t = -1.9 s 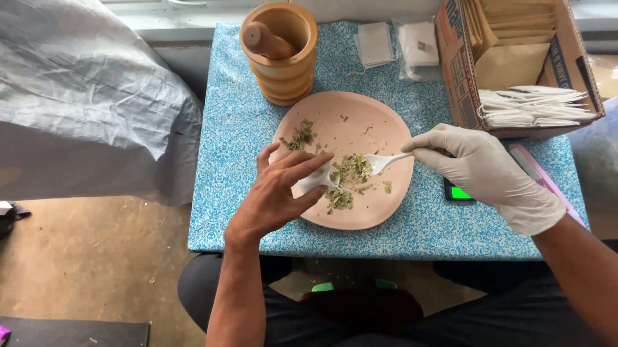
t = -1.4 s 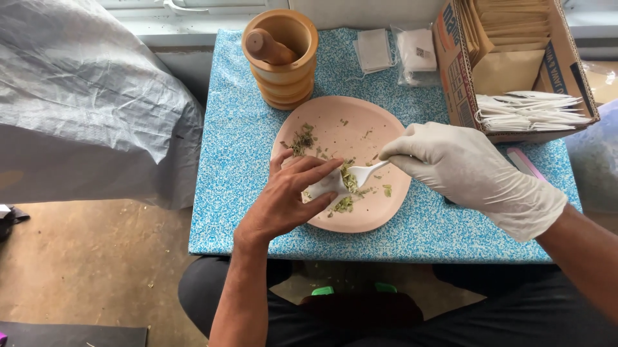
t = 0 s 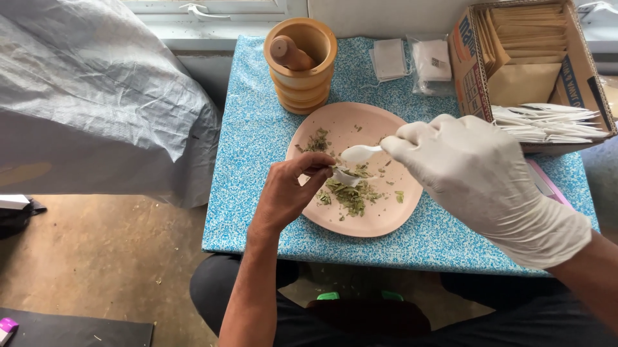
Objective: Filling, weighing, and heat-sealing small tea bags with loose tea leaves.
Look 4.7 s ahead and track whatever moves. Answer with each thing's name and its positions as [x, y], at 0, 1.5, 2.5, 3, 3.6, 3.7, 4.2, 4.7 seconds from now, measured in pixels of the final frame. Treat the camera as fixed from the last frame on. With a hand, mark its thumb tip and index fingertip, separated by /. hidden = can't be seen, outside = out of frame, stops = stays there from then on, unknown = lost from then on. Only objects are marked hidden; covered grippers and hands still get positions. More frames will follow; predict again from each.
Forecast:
white plastic spoon: [375, 149] [382, 137] [403, 147] [377, 167] hidden hidden hidden hidden
white drawstring tea bag: [345, 177] [337, 180] [328, 167] [342, 158] [362, 163] [363, 163] [366, 164] [370, 160]
left hand: [332, 173]/[334, 161] [326, 169]/[331, 154] [315, 156]/[312, 145] [323, 152]/[316, 148] [346, 158]/[343, 150] [348, 157]/[347, 150] [359, 159]/[362, 151] [356, 160]/[358, 148]
right hand: [417, 131]/[397, 138] [420, 130]/[403, 124] [424, 152]/[421, 138] [402, 179]/[401, 171] [382, 156]/[385, 148] [378, 157]/[381, 154] [381, 158]/[377, 155] [385, 161]/[383, 154]

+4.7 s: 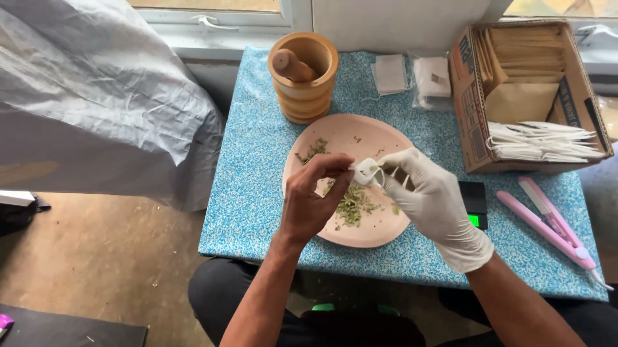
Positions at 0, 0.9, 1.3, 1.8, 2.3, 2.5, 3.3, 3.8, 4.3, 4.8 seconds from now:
white drawstring tea bag: [365, 172] [366, 172] [371, 174] [372, 177] [363, 181] [368, 179] [487, 193] stops
left hand: [351, 171]/[353, 160] [349, 172]/[354, 164] [354, 177]/[362, 173] [355, 180]/[366, 173] [351, 178]/[357, 164] [356, 177]/[358, 161] [430, 172]/[419, 120] [273, 173]/[276, 166] [266, 174]/[268, 166] [265, 179]/[267, 170]
right hand: [380, 173]/[378, 166] [396, 168]/[393, 150] [389, 167]/[387, 164] [390, 168]/[386, 164] [383, 171]/[375, 168] [395, 176]/[392, 138] outside [543, 229]/[580, 187] [541, 232]/[562, 203] [533, 214]/[521, 194]

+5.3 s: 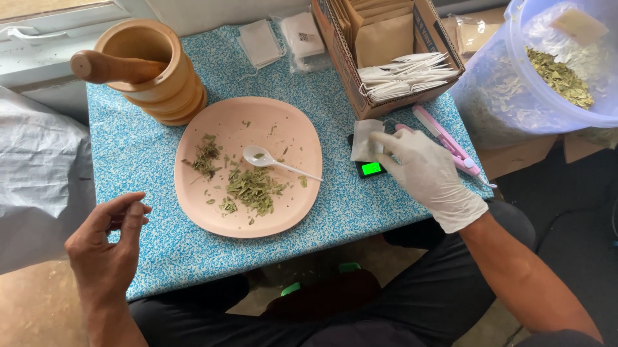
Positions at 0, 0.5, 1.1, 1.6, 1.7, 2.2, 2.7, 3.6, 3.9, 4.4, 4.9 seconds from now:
white drawstring tea bag: [367, 140] [370, 142] [372, 148] [377, 152] [376, 151] [369, 149] [379, 146] [312, 179] [255, 171] [244, 166] [247, 169]
left hand: [138, 204]/[140, 194] [140, 205]/[141, 195] [143, 206]/[146, 197] [143, 207]/[145, 197] [142, 208]/[145, 199] [147, 208]/[149, 199] [146, 206]/[148, 197] [297, 206]/[304, 170] [243, 190]/[241, 169] [226, 175]/[239, 171] [238, 185]/[242, 176]
right hand: [379, 157]/[376, 146] [394, 145]/[372, 140] [380, 154]/[372, 144] [395, 148]/[381, 132] [388, 150]/[385, 144] [369, 153]/[375, 142] [433, 136]/[437, 149] [335, 171]/[331, 180] [276, 161]/[266, 126] [233, 174]/[232, 169] [234, 178]/[244, 182]

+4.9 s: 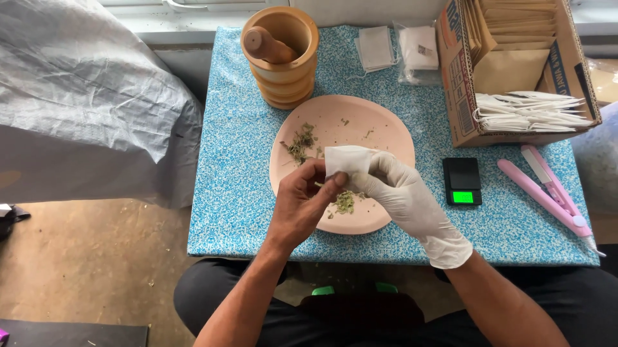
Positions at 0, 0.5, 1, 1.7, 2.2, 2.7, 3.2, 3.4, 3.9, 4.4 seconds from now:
white drawstring tea bag: [347, 166] [348, 166] [375, 185] [460, 169] [457, 173] [457, 173] [457, 173] [456, 172] [464, 170] [388, 166]
left hand: [345, 179]/[344, 172] [345, 175]/[346, 163] [376, 186]/[373, 174] [338, 163]/[336, 138] [289, 148]/[286, 129] [252, 126]/[255, 121] [231, 122]/[232, 116] [223, 122]/[225, 117] [231, 123]/[231, 118] [371, 200]/[369, 143]
right hand: [342, 171]/[348, 178] [365, 186]/[363, 172] [401, 187]/[400, 179] [490, 170]/[486, 162] [587, 169]/[565, 164] [514, 158]/[524, 146] [494, 162]/[486, 153] [480, 171]/[486, 153] [485, 171]/[478, 158] [396, 189]/[379, 173]

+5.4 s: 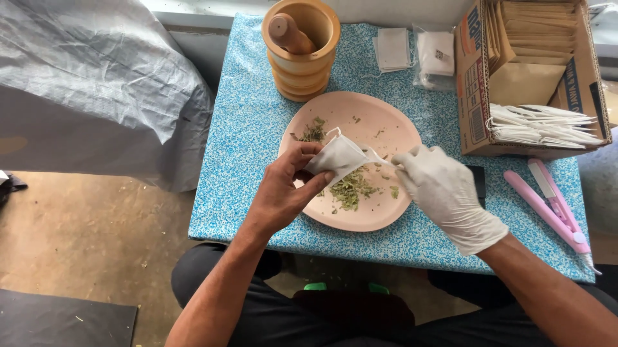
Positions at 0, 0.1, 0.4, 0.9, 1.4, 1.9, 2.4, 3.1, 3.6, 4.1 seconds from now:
white plastic spoon: [380, 161] [389, 151] [421, 144] [400, 166] [388, 171] [373, 182] [375, 181] [389, 175] [383, 186] hidden
white drawstring tea bag: [338, 160] [340, 162] [342, 163] [348, 167] [351, 168] [344, 178] [344, 179] [324, 165] [343, 166] [431, 188]
left hand: [332, 176]/[327, 151] [333, 176]/[331, 151] [331, 174]/[337, 145] [338, 189]/[342, 142] [332, 175]/[335, 151] [333, 166]/[332, 151] [337, 181]/[343, 159] [311, 161]/[317, 151] [334, 166]/[333, 146] [429, 191]/[430, 171]
right hand: [398, 173]/[399, 166] [412, 163]/[410, 154] [443, 159]/[439, 144] [419, 177]/[412, 161] [411, 182]/[404, 171] [393, 186]/[382, 179] [394, 185]/[383, 176] [410, 184]/[404, 177] [393, 198]/[397, 185] [442, 198]/[444, 175]

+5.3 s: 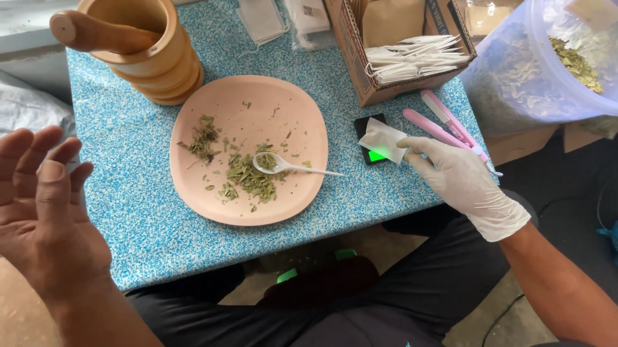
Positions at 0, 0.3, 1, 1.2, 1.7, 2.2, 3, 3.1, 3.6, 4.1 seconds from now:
white drawstring tea bag: [383, 141] [383, 138] [383, 138] [383, 138] [382, 133] [381, 132] [380, 123] [386, 125] [378, 130] [378, 131]
left hand: [54, 167]/[27, 138] [56, 170]/[31, 142] [71, 166]/[53, 143] [65, 169]/[48, 145] [71, 167]/[53, 144] [67, 167]/[56, 144] [71, 166]/[53, 144] [72, 167]/[54, 145] [68, 168]/[51, 148] [64, 168]/[52, 146]
right hand: [409, 157]/[402, 148] [422, 138]/[410, 113] [417, 147]/[427, 166] [412, 146]/[423, 168] [407, 143]/[411, 155] [439, 122]/[435, 128] [408, 127]/[407, 129] [413, 130]/[411, 126] [409, 129]/[399, 127] [453, 114]/[440, 120]

